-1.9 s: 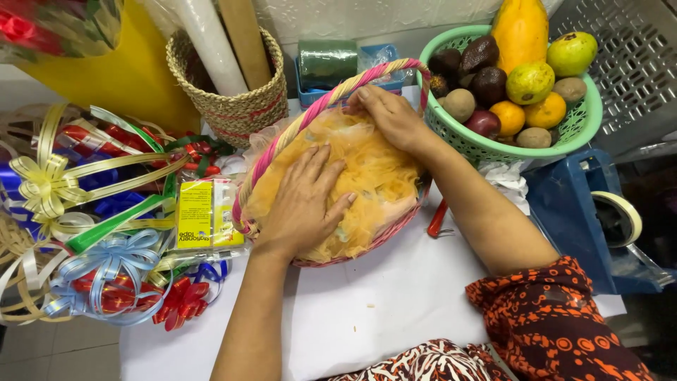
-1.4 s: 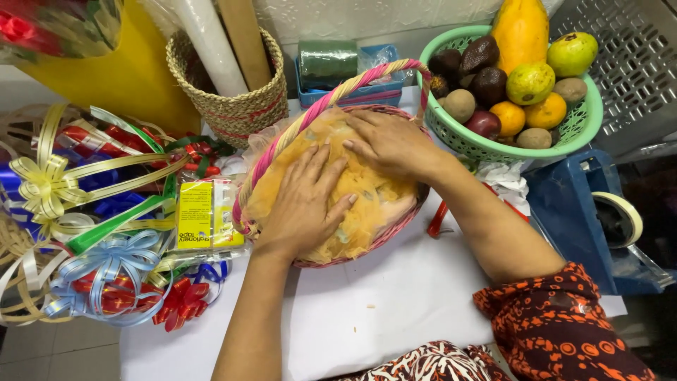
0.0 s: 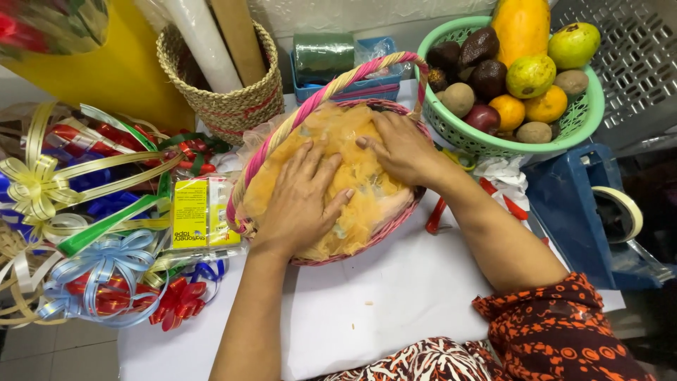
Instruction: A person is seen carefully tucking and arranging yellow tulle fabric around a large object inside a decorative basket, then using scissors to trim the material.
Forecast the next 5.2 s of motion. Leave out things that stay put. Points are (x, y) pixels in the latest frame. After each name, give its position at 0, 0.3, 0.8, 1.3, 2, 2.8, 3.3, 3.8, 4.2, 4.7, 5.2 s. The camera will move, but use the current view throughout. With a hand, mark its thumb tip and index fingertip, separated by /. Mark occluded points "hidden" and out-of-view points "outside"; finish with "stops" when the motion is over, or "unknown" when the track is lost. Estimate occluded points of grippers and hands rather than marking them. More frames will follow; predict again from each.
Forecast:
yellow tulle bundle: (343, 180) (344, 178) (339, 179) (336, 179) (340, 177) (326, 181) (325, 180) (325, 180) (326, 179) (337, 179) (342, 172)
left hand: (350, 194)/(339, 160) (351, 193)/(338, 161) (348, 190)/(333, 148) (338, 180)/(333, 154) (355, 204)/(346, 165) (253, 205)/(241, 203) (250, 195)/(232, 203) (246, 201)/(253, 186) (186, 220)/(172, 218) (365, 206)/(330, 153) (362, 204)/(333, 168)
right hand: (363, 141)/(368, 117) (367, 135)/(372, 97) (339, 159)/(335, 119) (322, 199)/(319, 129) (343, 205)/(325, 138) (333, 202)/(325, 139) (331, 200)/(322, 135) (330, 199)/(321, 135) (330, 200)/(322, 134) (331, 193)/(322, 136) (352, 189)/(330, 134)

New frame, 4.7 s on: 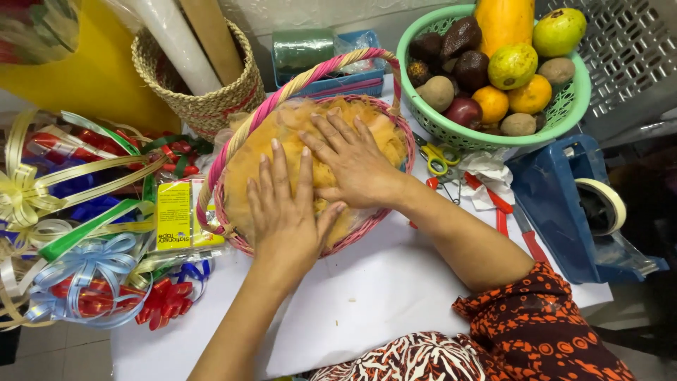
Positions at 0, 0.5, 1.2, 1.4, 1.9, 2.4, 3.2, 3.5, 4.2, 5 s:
left hand: (343, 204)/(305, 152) (341, 202)/(312, 167) (341, 205)/(314, 170) (340, 206)/(316, 175) (339, 207)/(313, 172) stops
right hand: (312, 191)/(302, 134) (328, 188)/(305, 133) (242, 175)/(250, 181) (247, 179)/(251, 181) (246, 169)/(267, 173) (260, 151)/(248, 138) (257, 158)/(286, 159) (264, 134)/(257, 131) (283, 135)/(286, 142) (276, 139)/(289, 148)

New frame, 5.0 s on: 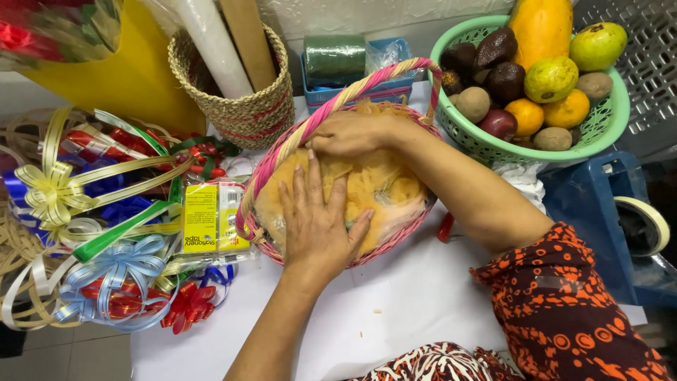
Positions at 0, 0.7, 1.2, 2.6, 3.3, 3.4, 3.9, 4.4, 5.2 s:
yellow tulle bundle: (345, 176) (357, 196) (359, 201) (349, 184) stops
left hand: (369, 212)/(343, 178) (372, 215)/(343, 176) (375, 217)/(347, 183) (373, 210)/(334, 154) (371, 209)/(332, 168) (371, 209)/(332, 167) (371, 208)/(332, 160) (371, 209)/(328, 161) (372, 208)/(325, 159)
right hand: (308, 145)/(319, 155) (283, 185)/(278, 193) (275, 198)/(271, 201) (329, 147)/(318, 129) (354, 138)/(345, 118) (356, 141)/(352, 121) (347, 134)/(350, 130) (340, 132)/(346, 125) (313, 146)/(302, 148)

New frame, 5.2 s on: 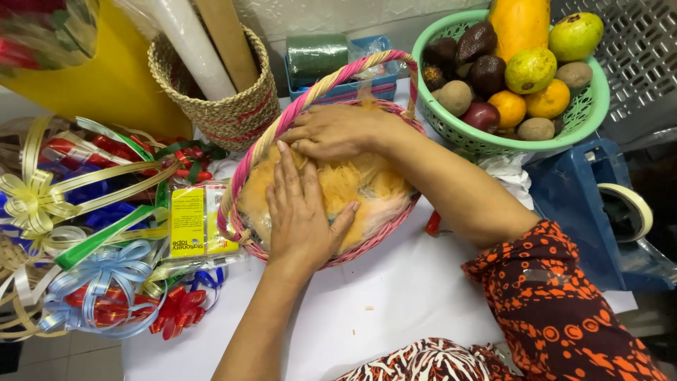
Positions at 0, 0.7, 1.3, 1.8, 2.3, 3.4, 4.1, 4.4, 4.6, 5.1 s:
left hand: (357, 204)/(309, 157) (356, 205)/(310, 162) (355, 205)/(309, 156) (353, 199)/(311, 155) (361, 208)/(308, 152) (351, 201)/(323, 154) (342, 201)/(314, 156) (346, 194)/(322, 171) (347, 202)/(324, 170) (351, 201)/(326, 169)
right hand: (296, 144)/(287, 148) (329, 113)/(327, 104) (349, 122)/(358, 117) (383, 151)/(380, 126) (337, 158)/(336, 151) (343, 113)/(341, 102) (336, 131)/(342, 127) (335, 141)/(326, 120) (332, 139)/(314, 117) (323, 145)/(324, 141)

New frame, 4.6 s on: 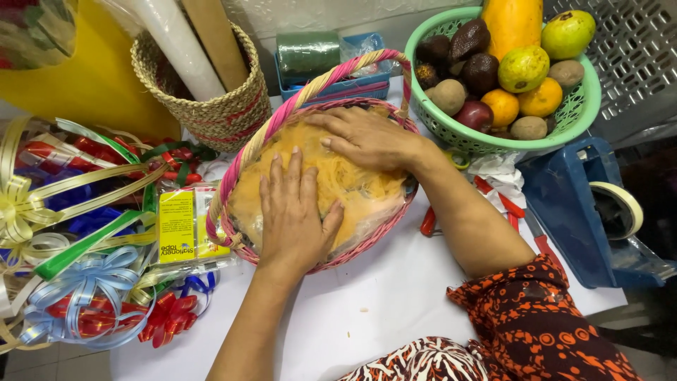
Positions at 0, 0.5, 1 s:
right hand: (324, 141)/(305, 118) (314, 146)/(316, 141) (321, 139)/(305, 127)

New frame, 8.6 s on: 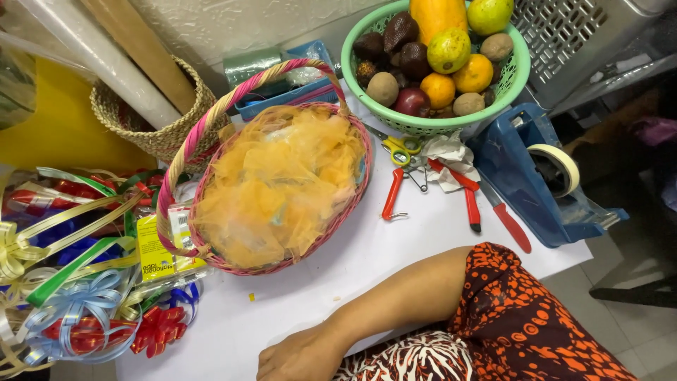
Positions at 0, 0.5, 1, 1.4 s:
yellow tulle strip: hidden hidden (269, 367) (247, 332)
right hand: outside outside outside (270, 307)/(266, 294)

